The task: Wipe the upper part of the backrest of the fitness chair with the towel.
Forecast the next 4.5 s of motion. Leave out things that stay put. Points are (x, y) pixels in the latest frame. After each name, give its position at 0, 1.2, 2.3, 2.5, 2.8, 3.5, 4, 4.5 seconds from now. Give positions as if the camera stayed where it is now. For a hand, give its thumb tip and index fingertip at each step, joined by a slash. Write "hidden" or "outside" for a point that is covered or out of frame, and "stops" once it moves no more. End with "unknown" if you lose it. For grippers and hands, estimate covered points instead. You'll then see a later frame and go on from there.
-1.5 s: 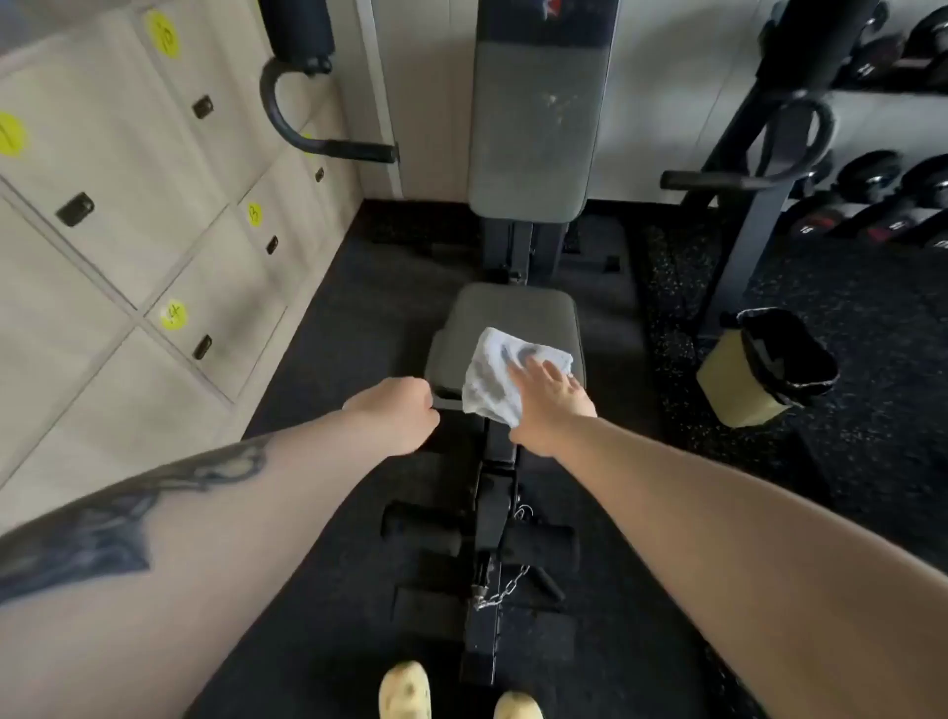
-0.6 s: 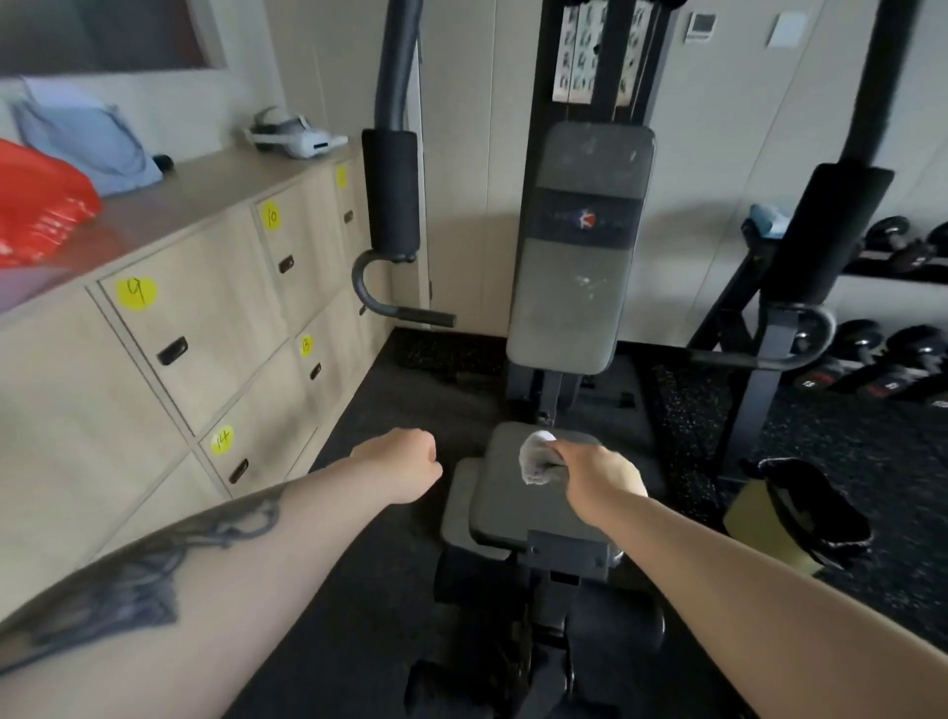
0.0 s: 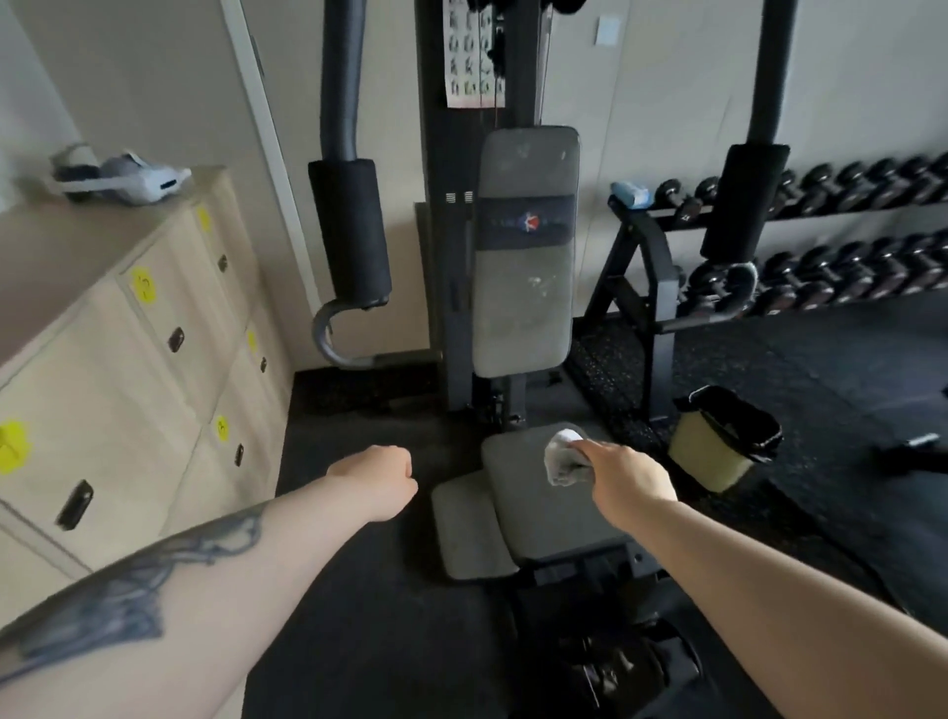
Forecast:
gray towel: (566, 457) (524, 304) (548, 181) (558, 155) (559, 142) (576, 170) (574, 161) (574, 141)
left hand: (407, 473)/(408, 478) (457, 295)/(460, 298) (499, 198)/(486, 163) (499, 200)/(488, 170) (496, 197)/(486, 170) (502, 201)/(496, 176) stops
right hand: (602, 469)/(572, 440) (542, 310)/(527, 290) (562, 209)/(555, 165) (568, 186)/(569, 142) (563, 168)/(558, 131) (581, 199)/(574, 163) (580, 193)/(579, 153) (577, 170)/(576, 137)

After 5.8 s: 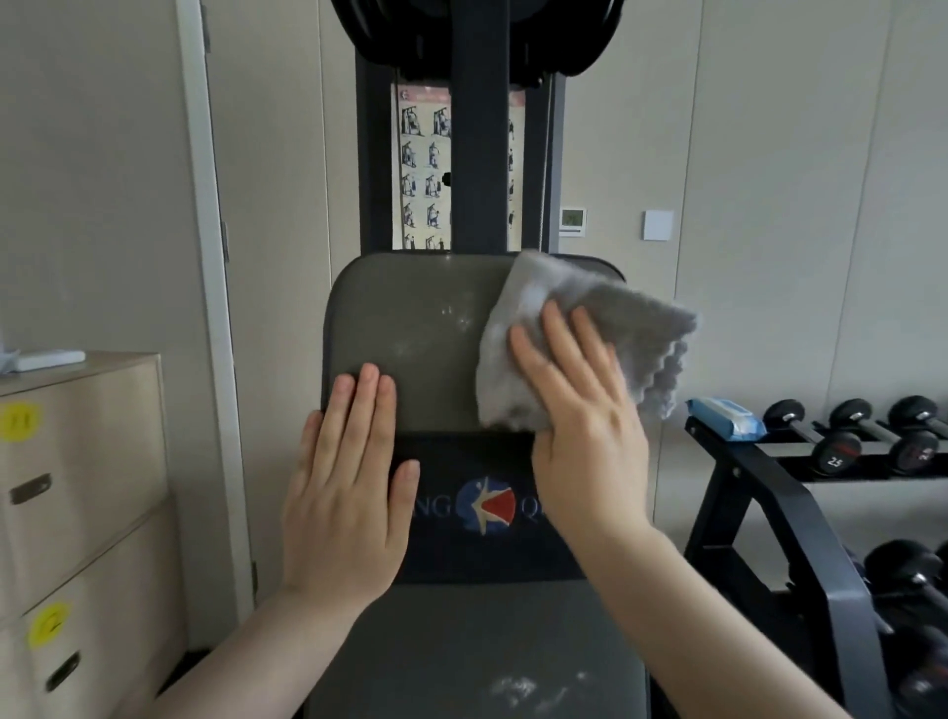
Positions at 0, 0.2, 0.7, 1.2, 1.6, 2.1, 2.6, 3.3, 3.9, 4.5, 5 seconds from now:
gray towel: (578, 338) (615, 319) (600, 294) (578, 339) (529, 296) (515, 318) (495, 311) (485, 316) (485, 275) (438, 319) (500, 274)
left hand: (406, 449)/(381, 378) (399, 456)/(372, 383) (402, 452)/(377, 378) (382, 356)/(354, 280) (372, 341)/(356, 271) (371, 358)/(352, 286) (369, 383)/(347, 307) (367, 386)/(348, 312) (395, 396)/(349, 313) (376, 399)/(336, 326) (382, 400)/(350, 318)
right hand: (555, 396)/(531, 324) (602, 379)/(589, 299) (579, 363)/(567, 274) (565, 405)/(534, 321) (500, 350)/(480, 279) (500, 371)/(460, 301) (429, 366)/(440, 298) (417, 370)/(420, 311) (410, 309)/(419, 263) (376, 376)/(372, 318) (444, 322)/(440, 270)

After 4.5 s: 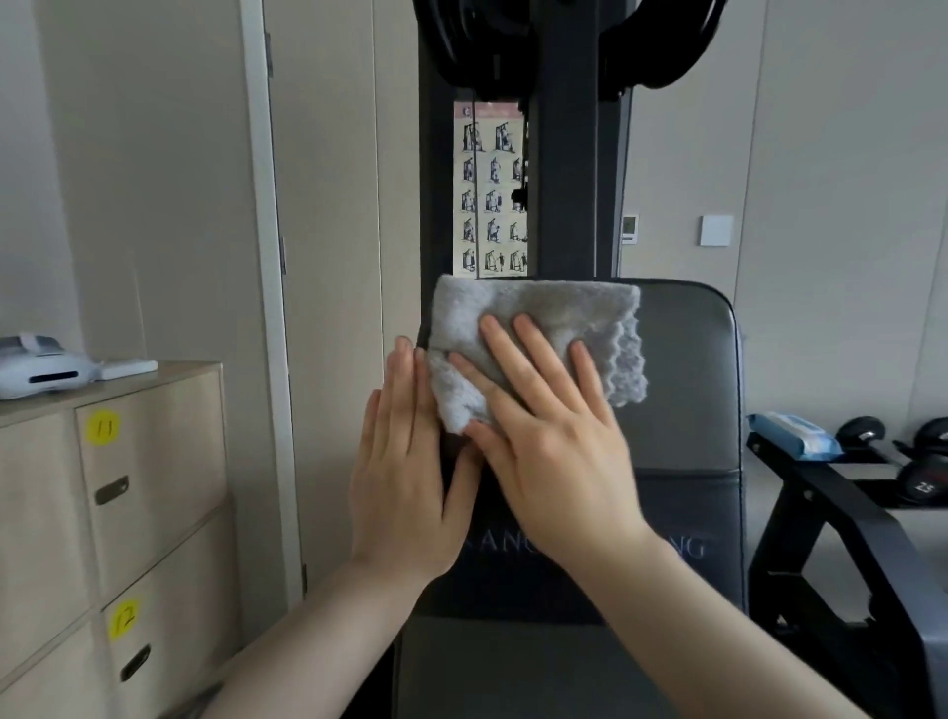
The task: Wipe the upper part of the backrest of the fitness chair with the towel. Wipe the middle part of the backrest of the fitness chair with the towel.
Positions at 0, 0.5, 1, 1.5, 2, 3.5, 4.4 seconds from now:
gray towel: (533, 348) (600, 302) (660, 291) (672, 345) (709, 373) (609, 398) (675, 364)
left hand: (467, 429)/(425, 353) (473, 431)/(441, 346) (515, 382)/(497, 302) (512, 392)/(496, 312) (505, 397)/(494, 320) (492, 451)/(478, 374) (493, 450)/(476, 373)
right hand: (472, 408)/(464, 347) (542, 353)/(534, 298) (573, 324)/(577, 262) (606, 405)/(601, 338) (657, 429)/(648, 364) (543, 458)/(533, 392) (615, 412)/(607, 347)

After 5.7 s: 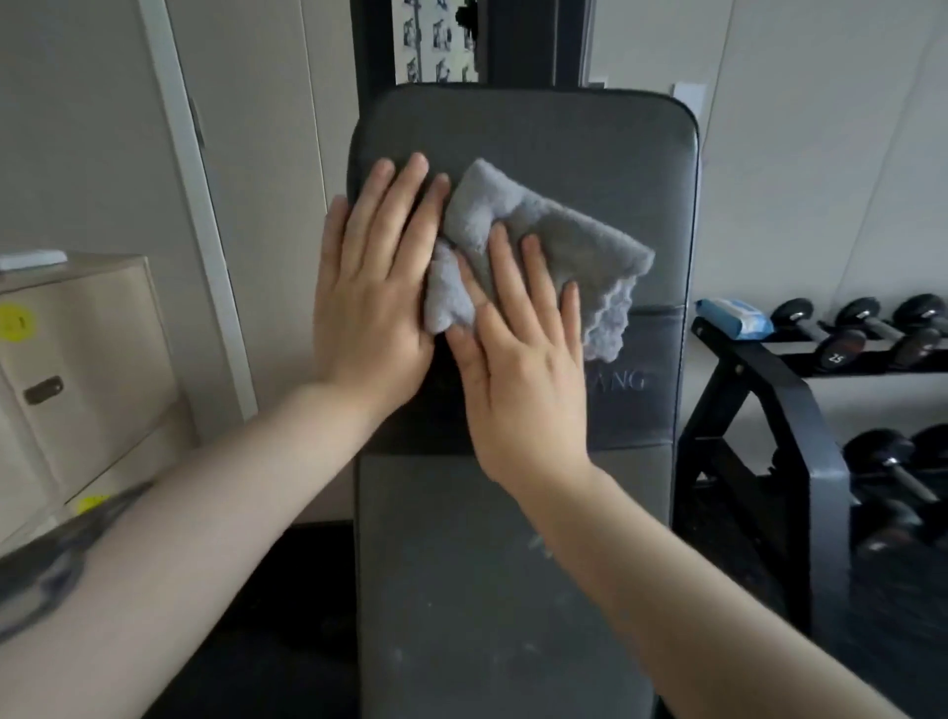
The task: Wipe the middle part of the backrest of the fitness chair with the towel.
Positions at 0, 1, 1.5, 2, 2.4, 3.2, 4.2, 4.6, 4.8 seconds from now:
gray towel: (533, 258) (662, 296) (677, 298) (566, 340) (507, 375) (545, 470) (642, 521) (644, 476) (566, 503)
left hand: (438, 257)/(424, 182) (446, 338)/(424, 257) (443, 338)/(423, 258) (427, 369)/(421, 293) (417, 396)/(401, 326) (471, 453)/(441, 382) (458, 457)/(444, 388) (452, 470)/(440, 405) (444, 494)/(438, 430)
right hand: (463, 314)/(468, 249) (612, 344)/(603, 283) (642, 338)/(673, 274) (493, 393)/(495, 331) (437, 427)/(441, 365) (490, 519)/(487, 461) (600, 557)/(598, 501) (599, 515)/(604, 459) (507, 549)/(507, 491)

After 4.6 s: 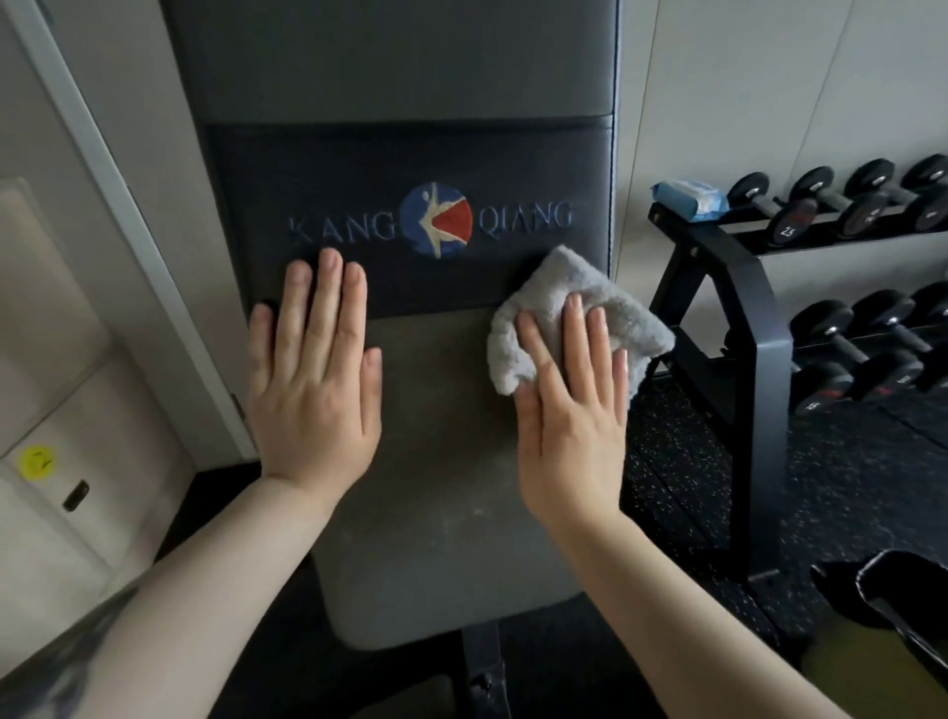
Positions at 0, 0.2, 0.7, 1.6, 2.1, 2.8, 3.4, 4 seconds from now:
gray towel: (575, 325) (496, 364) (457, 421) (420, 480) (443, 467) (410, 610) (455, 504) (439, 585)
left hand: (365, 339)/(336, 262) (361, 367)/(338, 292) (339, 381)/(337, 313) (302, 435)/(313, 373) (311, 472)/(310, 413) (342, 469)/(320, 411) (368, 460)/(354, 411) (363, 439)/(351, 384)
right hand: (530, 370)/(534, 314) (436, 417)/(432, 359) (426, 478)/(397, 429) (398, 540)/(361, 495) (406, 523)/(378, 476) (430, 655)/(368, 632) (422, 556)/(396, 511) (430, 635)/(390, 598)

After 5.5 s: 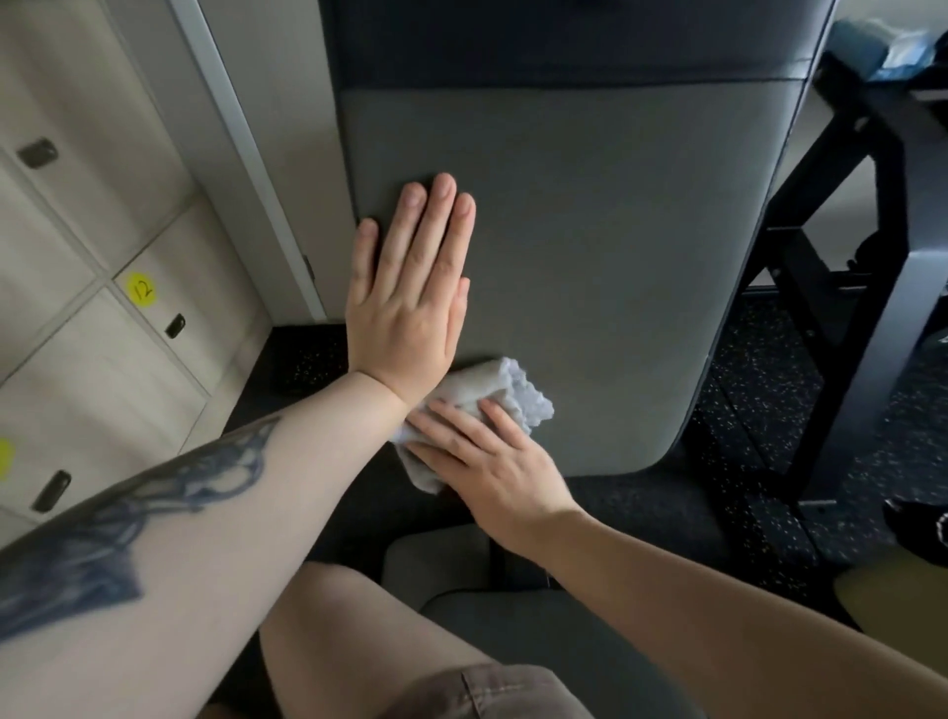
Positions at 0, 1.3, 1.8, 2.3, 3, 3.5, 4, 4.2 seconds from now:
gray towel: (471, 412) (685, 327) (718, 313) (668, 299) (722, 136) (655, 8) outside outside
left hand: (451, 261)/(442, 189) (451, 267)/(441, 187) (465, 278)/(461, 203) (491, 279)/(506, 203) (503, 289)/(503, 197) (463, 171)/(428, 34) (415, 132)/outside (409, 112)/outside
right hand: (467, 470)/(417, 427) (646, 365)/(647, 313) (689, 348)/(716, 297) (596, 341)/(606, 283) (625, 175)/(667, 74) (526, 92)/outside (465, 84)/outside outside

